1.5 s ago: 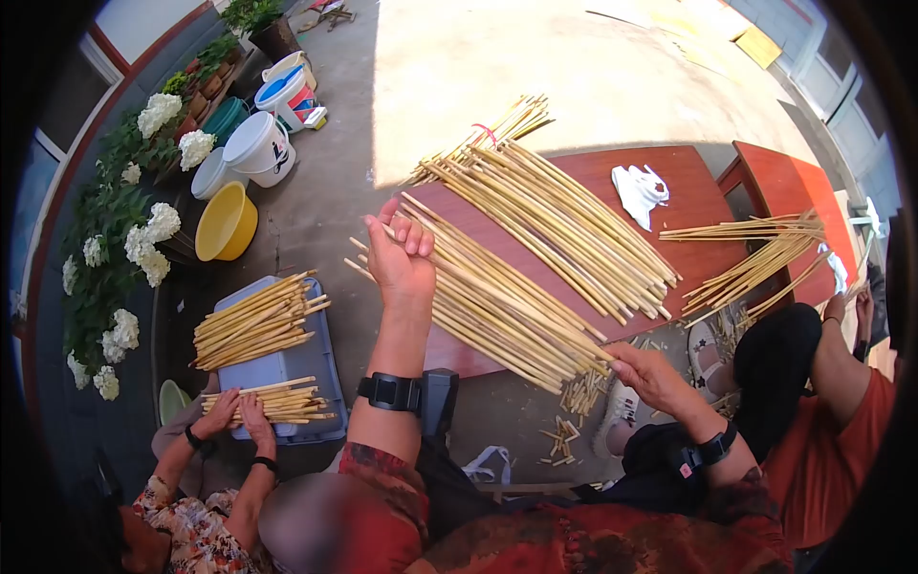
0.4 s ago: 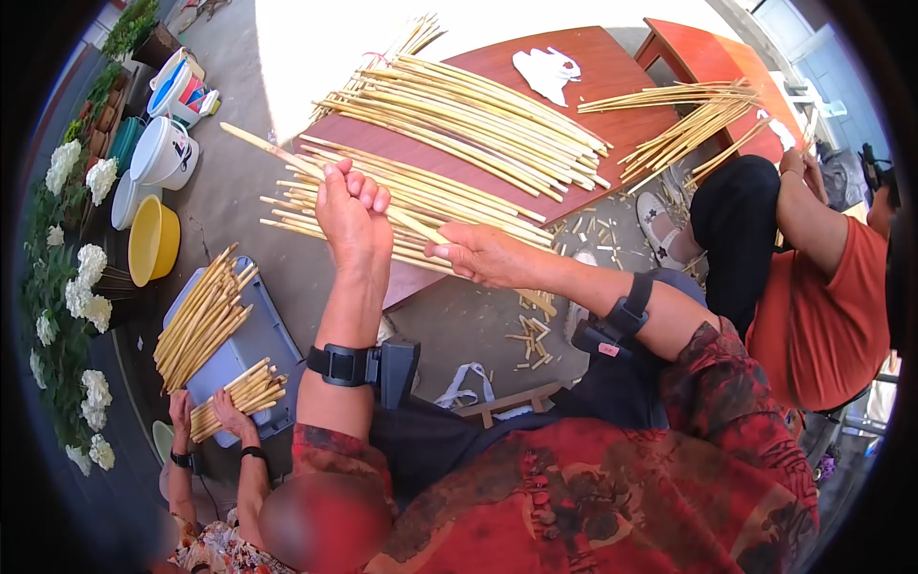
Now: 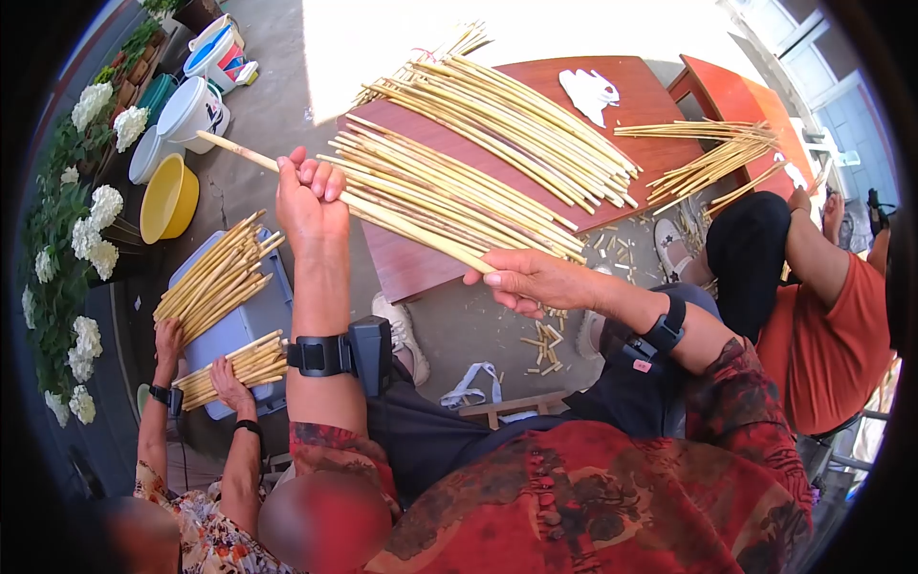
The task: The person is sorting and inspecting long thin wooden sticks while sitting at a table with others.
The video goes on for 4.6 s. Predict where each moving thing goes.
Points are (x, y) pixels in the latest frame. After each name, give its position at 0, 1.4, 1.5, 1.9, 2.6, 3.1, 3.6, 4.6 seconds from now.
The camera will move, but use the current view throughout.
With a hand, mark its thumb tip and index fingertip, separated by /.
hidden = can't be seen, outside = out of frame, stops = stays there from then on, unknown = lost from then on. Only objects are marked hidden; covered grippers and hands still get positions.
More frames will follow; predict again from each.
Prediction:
long thin pale wooden stick: (376, 212) (396, 140) (399, 155) (426, 194) (472, 204) (465, 217) (472, 210) (483, 207)
left hand: (277, 159)/(300, 150) (481, 189)/(487, 175) (450, 170)/(460, 160) (340, 150)/(355, 138) (426, 164)/(428, 143) (368, 154)/(375, 131) (379, 154)/(386, 134) (451, 181)/(459, 164)
right hand: (490, 277)/(475, 289) (514, 240)/(496, 237) (522, 247)/(507, 242) (556, 260)/(545, 250) (523, 259)/(506, 251) (523, 279)/(510, 256) (526, 269)/(515, 247) (532, 257)/(523, 238)

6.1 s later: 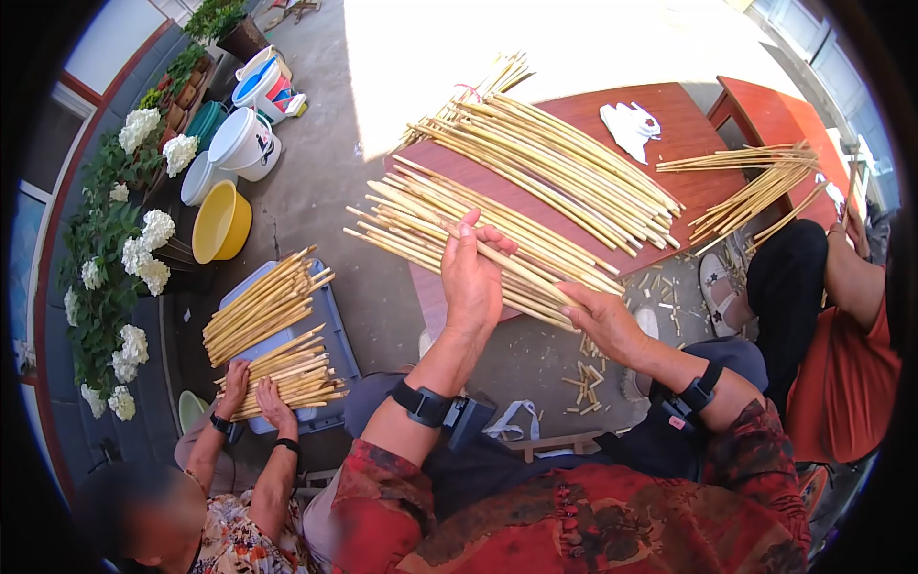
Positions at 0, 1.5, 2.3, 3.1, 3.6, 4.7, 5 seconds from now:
long thin pale wooden stick: (502, 258) (502, 260) (494, 266) (470, 270) (495, 265) (460, 263) (477, 235)
left hand: (453, 222)/(467, 207) (429, 213)/(439, 192) (401, 211)/(405, 194) (336, 201)/(367, 188) (397, 193)/(434, 185) (361, 213)/(373, 189) (467, 231)/(481, 211)
right hand: (567, 313)/(560, 289) (561, 314)/(552, 291) (568, 316)/(558, 292) (571, 331)/(568, 315) (561, 332)/(559, 323) (564, 333)/(554, 324) (560, 316)/(561, 315)

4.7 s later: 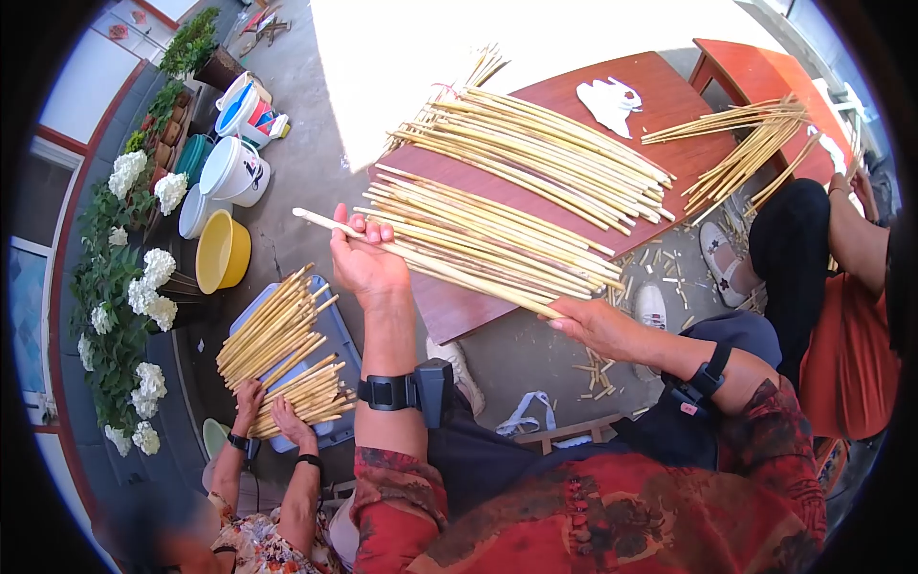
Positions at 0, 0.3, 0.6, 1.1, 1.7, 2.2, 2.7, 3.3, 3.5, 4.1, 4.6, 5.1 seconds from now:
long thin pale wooden stick: (445, 268) (458, 239) (451, 257) (452, 256) (447, 279) (448, 264) (455, 238) (458, 248) (462, 241) (463, 244) (459, 247) (465, 235)
left hand: (343, 231)/(352, 207) (447, 236)/(461, 213) (365, 229)/(377, 208) (422, 231)/(444, 218) (306, 243)/(321, 231) (347, 223)/(366, 210) (434, 213)/(453, 202) (393, 222)/(401, 200) (418, 224)/(424, 202) (406, 224)/(414, 201) (387, 221)/(400, 198) (408, 218)/(417, 198)
right hand: (558, 327)/(548, 318) (552, 310)/(554, 308) (565, 311)/(560, 295) (572, 298)/(561, 276) (586, 311)/(574, 292) (578, 304)/(567, 283) (565, 288)/(554, 266) (568, 308)/(556, 293) (565, 306)/(554, 287) (575, 304)/(563, 278) (581, 297)/(566, 271) (587, 282)/(569, 256)

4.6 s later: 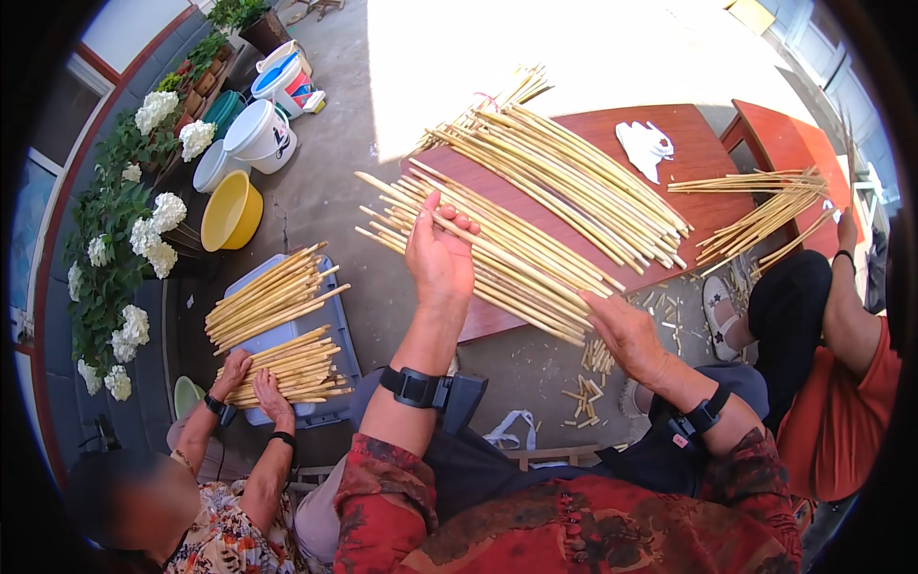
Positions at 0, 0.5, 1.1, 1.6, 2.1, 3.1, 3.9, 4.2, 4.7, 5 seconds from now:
long thin pale wooden stick: (491, 251) (498, 241) (528, 250) (535, 254) (534, 256) (526, 253) (493, 254) (523, 266) (534, 263) (507, 260)
left hand: (424, 212)/(440, 192) (444, 212)/(456, 195) (466, 220)/(477, 205) (480, 227)/(490, 213) (462, 222)/(471, 209) (444, 222)/(457, 211) (416, 211)/(429, 192) (440, 220)/(454, 202) (463, 229)/(478, 215) (426, 211)/(438, 193)
right hand: (596, 320)/(588, 292) (605, 306)/(594, 279) (625, 308)/(603, 278) unknown

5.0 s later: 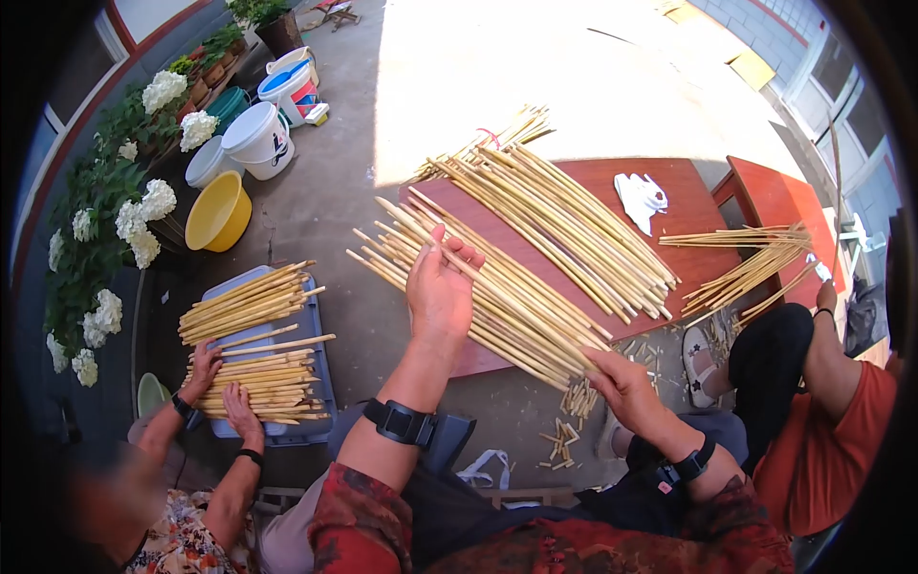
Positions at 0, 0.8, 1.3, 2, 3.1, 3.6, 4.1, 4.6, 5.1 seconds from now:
long thin pale wooden stick: (509, 303) (493, 303) (490, 305) (494, 310) (520, 341) (469, 333) (457, 319) (442, 344) (471, 328)
left hand: (432, 244)/(445, 227) (436, 253)/(449, 236) (441, 265)/(457, 248) (436, 259)/(461, 244) (450, 262)/(470, 249) (388, 248)/(401, 240) (392, 259)/(405, 244) (313, 250)/(329, 236) (410, 267)/(441, 259)
right hand: (592, 373)/(587, 346) (582, 393)/(571, 370) (576, 400)/(560, 382) (585, 401)/(569, 383) (571, 387)/(542, 396) (541, 394)/(518, 405) (533, 395)/(512, 391) (537, 419)/(523, 410) (536, 396)/(522, 401)

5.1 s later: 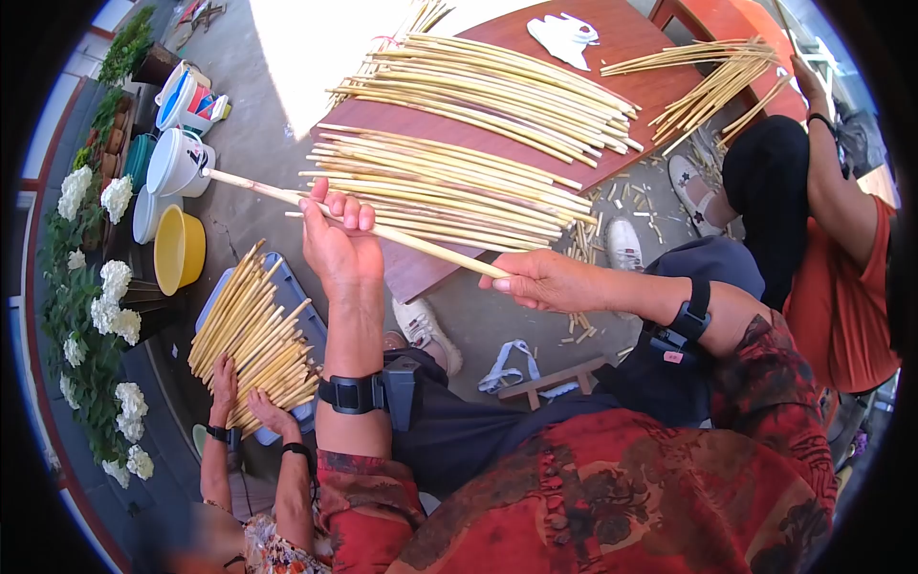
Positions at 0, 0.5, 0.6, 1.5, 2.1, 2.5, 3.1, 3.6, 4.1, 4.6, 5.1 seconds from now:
long thin pale wooden stick: (394, 235) (420, 200) (420, 198) (404, 202) (375, 235) (351, 229) (356, 230) (366, 209) (369, 217) (378, 224) (383, 212)
left hand: (310, 205)/(336, 181) (427, 197)/(448, 196) (431, 195)/(448, 197) (371, 181)/(397, 171) (258, 203)/(278, 177) (271, 214)/(275, 185) (262, 218)/(271, 189) (317, 198)/(327, 170) (301, 199)/(312, 172) (289, 200)/(300, 178) (314, 193)/(322, 170)
right hand: (496, 282)/(488, 291) (488, 251)/(476, 280) (488, 253)/(476, 281) (518, 269)/(513, 285) (542, 282)/(534, 298) (520, 280)/(511, 293) (524, 282)/(514, 265) (535, 266)/(522, 242) (545, 263)/(531, 240) (537, 284)/(525, 284) (537, 276)/(525, 287)

